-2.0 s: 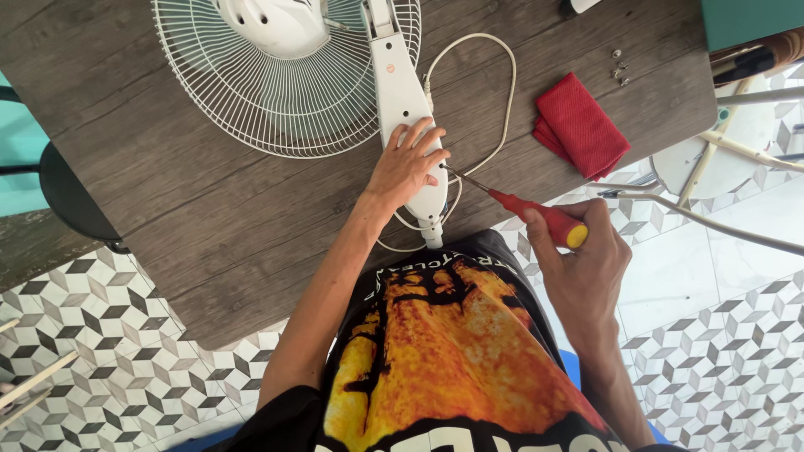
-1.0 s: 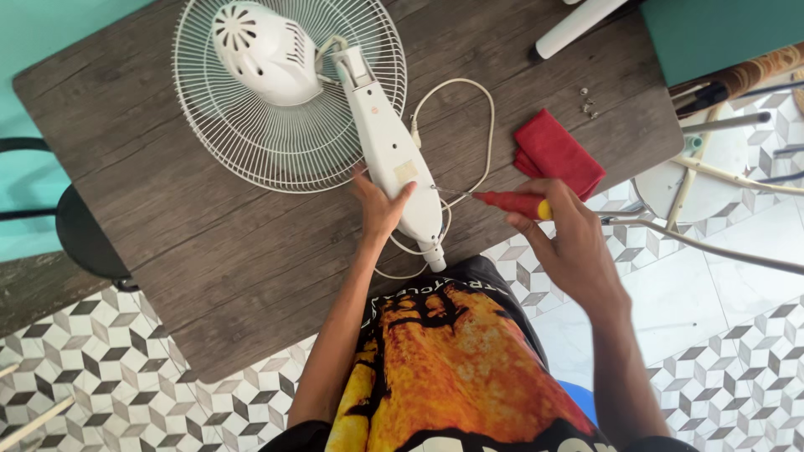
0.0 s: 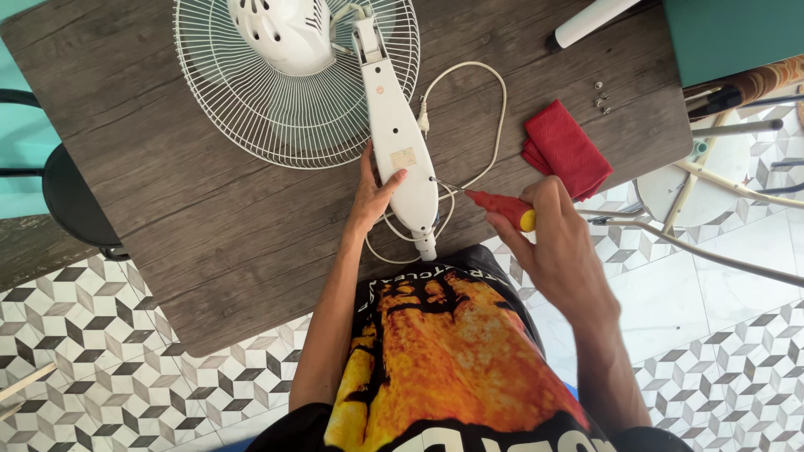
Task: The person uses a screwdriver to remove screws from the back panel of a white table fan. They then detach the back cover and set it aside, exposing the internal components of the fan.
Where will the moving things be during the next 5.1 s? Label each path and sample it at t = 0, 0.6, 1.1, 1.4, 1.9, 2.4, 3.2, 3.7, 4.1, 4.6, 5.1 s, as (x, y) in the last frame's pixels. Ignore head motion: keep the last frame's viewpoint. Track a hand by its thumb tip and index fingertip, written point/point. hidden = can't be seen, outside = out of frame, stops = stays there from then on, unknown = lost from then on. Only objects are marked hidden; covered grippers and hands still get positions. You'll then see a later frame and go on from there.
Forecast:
red and yellow screwdriver: (489, 202) (480, 193) (486, 198) (485, 196) (480, 189) (481, 197) (482, 191) (478, 186) (482, 180) (485, 179) (493, 176)
left hand: (405, 174)/(369, 141) (401, 170)/(367, 140) (401, 168)/(368, 137) (400, 168)/(367, 137) (400, 166)/(367, 137) (407, 166)/(366, 139) (470, 198)/(492, 172) (473, 199)/(490, 172) (477, 194)/(491, 166) (481, 197)/(492, 176) (487, 192)/(500, 167)
right hand: (488, 217)/(525, 204) (476, 207)/(498, 181) (487, 210)/(508, 186) (482, 206)/(512, 174) (473, 190)/(508, 174) (487, 217)/(498, 183) (478, 218)/(503, 172) (489, 212)/(506, 177) (499, 203)/(506, 166) (497, 201)/(506, 162) (508, 193)/(521, 150)

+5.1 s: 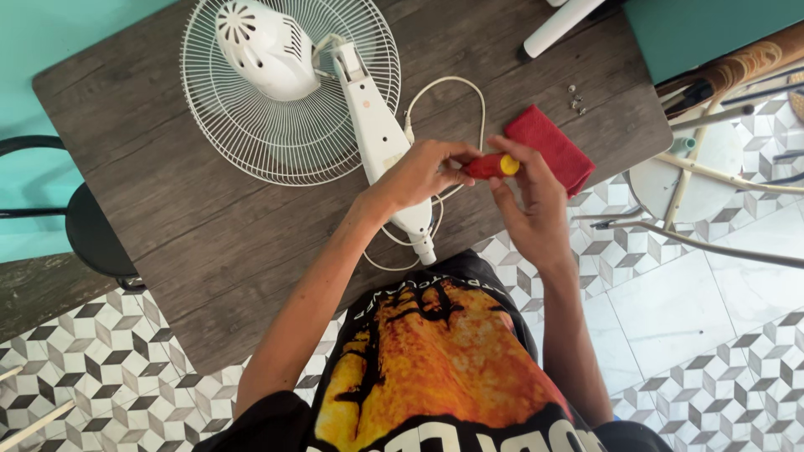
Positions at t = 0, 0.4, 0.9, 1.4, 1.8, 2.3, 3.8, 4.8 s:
red and yellow screwdriver: (476, 167) (474, 170) (471, 167) (485, 166) (486, 166) (478, 186) stops
left hand: (473, 185)/(483, 161) (475, 189)/(486, 161) (470, 189)/(477, 163) (430, 172)/(426, 149) (382, 170)/(355, 152) stops
right hand: (489, 178)/(497, 137) (487, 182)/(503, 133) (488, 179)/(491, 133) (491, 168)/(509, 139) (502, 174)/(514, 147) (485, 199)/(494, 175) (495, 189)/(511, 179) (499, 190)/(530, 196)

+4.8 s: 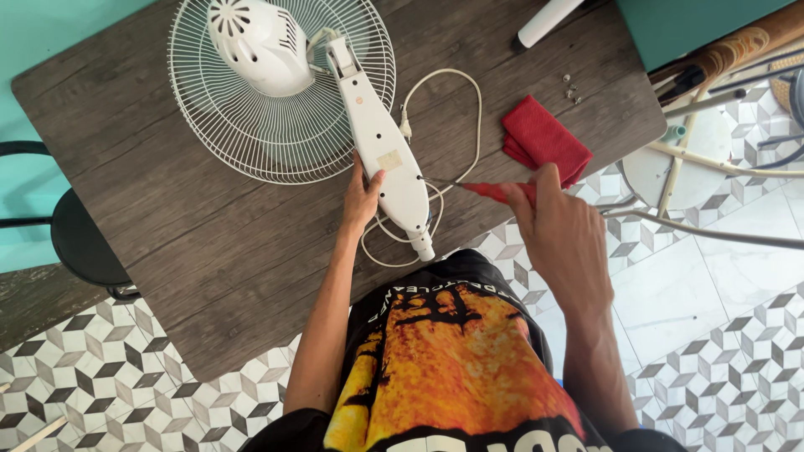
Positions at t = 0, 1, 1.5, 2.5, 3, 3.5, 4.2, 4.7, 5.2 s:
red and yellow screwdriver: (486, 190) (490, 189) (493, 187) (488, 190) (497, 180) (495, 189) (493, 204) (484, 212) (471, 215)
left hand: (383, 172)/(358, 152) (385, 172)/(359, 151) (383, 171)/(358, 149) (412, 167)/(419, 140) (412, 200)/(426, 169) (404, 213)/(418, 175) (406, 207)/(420, 172) (406, 201)/(424, 171) (405, 197)/(423, 174)
right hand: (509, 194)/(540, 199) (507, 191)/(527, 177) (506, 211)/(535, 179) (497, 206)/(512, 182) (520, 173)/(542, 179) (529, 186)/(545, 193) (507, 211)/(530, 204) (497, 234)/(511, 194) (482, 236)/(491, 214)

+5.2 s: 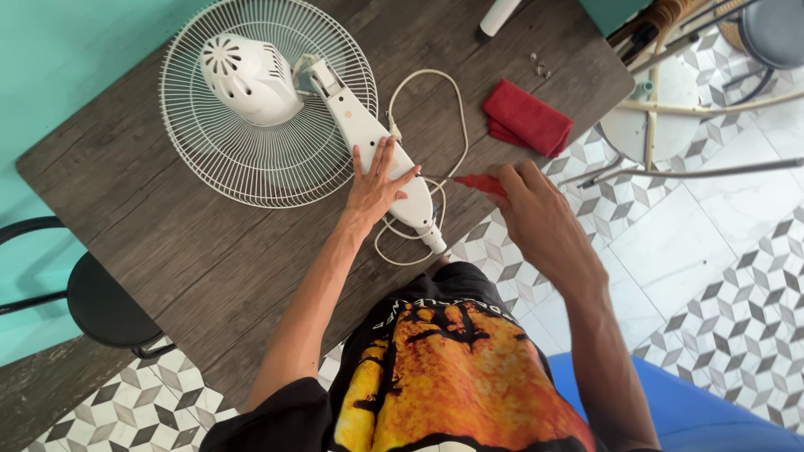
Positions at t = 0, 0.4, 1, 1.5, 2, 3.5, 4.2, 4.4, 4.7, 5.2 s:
red and yellow screwdriver: (475, 182) (476, 172) (475, 167) (474, 167) (474, 168) (474, 170) (478, 166) (477, 160) (474, 163) (485, 157)
left hand: (408, 195)/(420, 169) (408, 198)/(422, 171) (406, 199)/(420, 173) (405, 201)/(417, 173) (403, 201)/(413, 169) (408, 198)/(415, 166) (407, 196)/(415, 165) (407, 195)/(413, 163) (437, 178)/(446, 151) (481, 179)/(495, 156)
right hand: (490, 198)/(493, 176) (494, 160)/(518, 163) (464, 188)/(489, 209) (480, 183)/(502, 140) (479, 165)/(498, 156) (503, 166)/(520, 169) (489, 174)/(509, 145) (479, 166)/(507, 141) (479, 164)/(500, 149) (494, 169)/(510, 130)

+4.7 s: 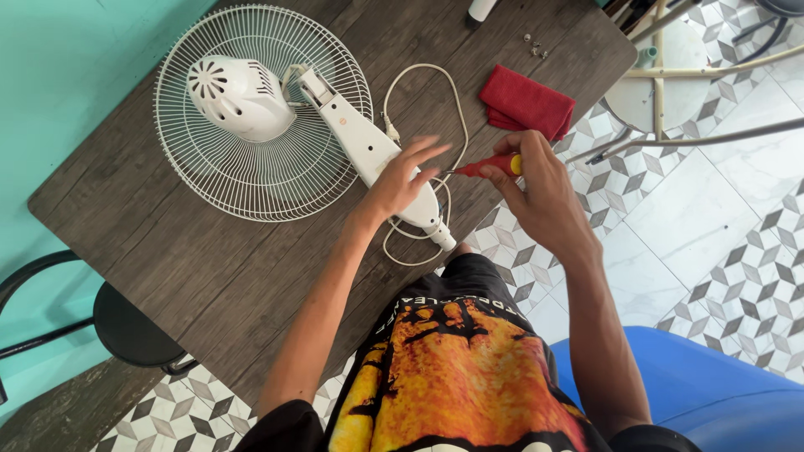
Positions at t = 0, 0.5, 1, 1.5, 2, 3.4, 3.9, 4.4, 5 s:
red and yellow screwdriver: (479, 167) (490, 158) (492, 149) (486, 139) (489, 131) (497, 125) (498, 122) (496, 117) (498, 123)
left hand: (443, 178)/(450, 149) (488, 179)/(501, 154) (490, 167)/(496, 139) (494, 162)/(496, 124) (496, 156)/(487, 126) (495, 153)/(489, 130) (493, 148)/(489, 123) (492, 148)/(488, 128) (484, 146)/(489, 127)
right hand: (484, 168)/(505, 151) (500, 173)/(513, 131) (518, 164)/(503, 130) (516, 150)/(498, 121) (514, 134)/(505, 104) (517, 128)/(521, 97) (520, 129)/(521, 83) (523, 130)/(515, 79) (527, 119)/(516, 103)

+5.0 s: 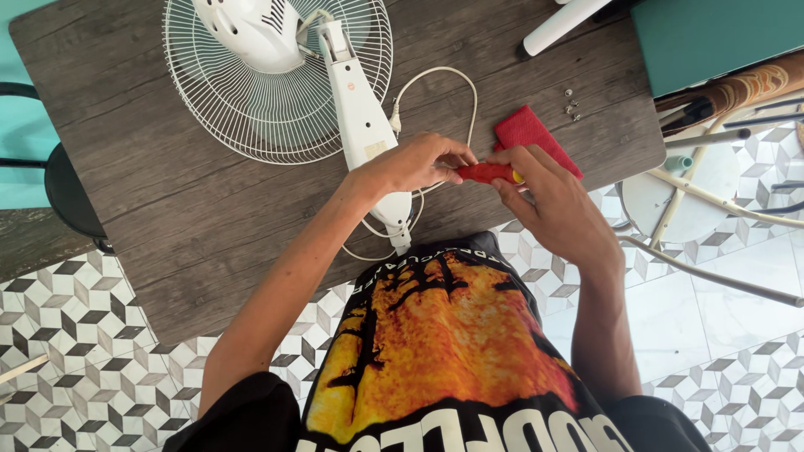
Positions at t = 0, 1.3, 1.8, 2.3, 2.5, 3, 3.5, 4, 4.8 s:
left hand: (459, 185)/(473, 169) (460, 188)/(475, 177) (460, 185)/(471, 174) (460, 183)/(467, 172) (463, 180)/(475, 170) (458, 180)/(468, 173) (461, 184)/(468, 172) (461, 193)/(456, 176) (454, 191)/(447, 178)
right hand: (494, 185)/(493, 163) (497, 193)/(495, 170) (502, 184)/(505, 162) (508, 181)/(507, 163) (510, 183)/(509, 155) (497, 182)/(513, 146) (501, 182)/(515, 166) (509, 166)/(521, 163) (488, 179)/(507, 168)

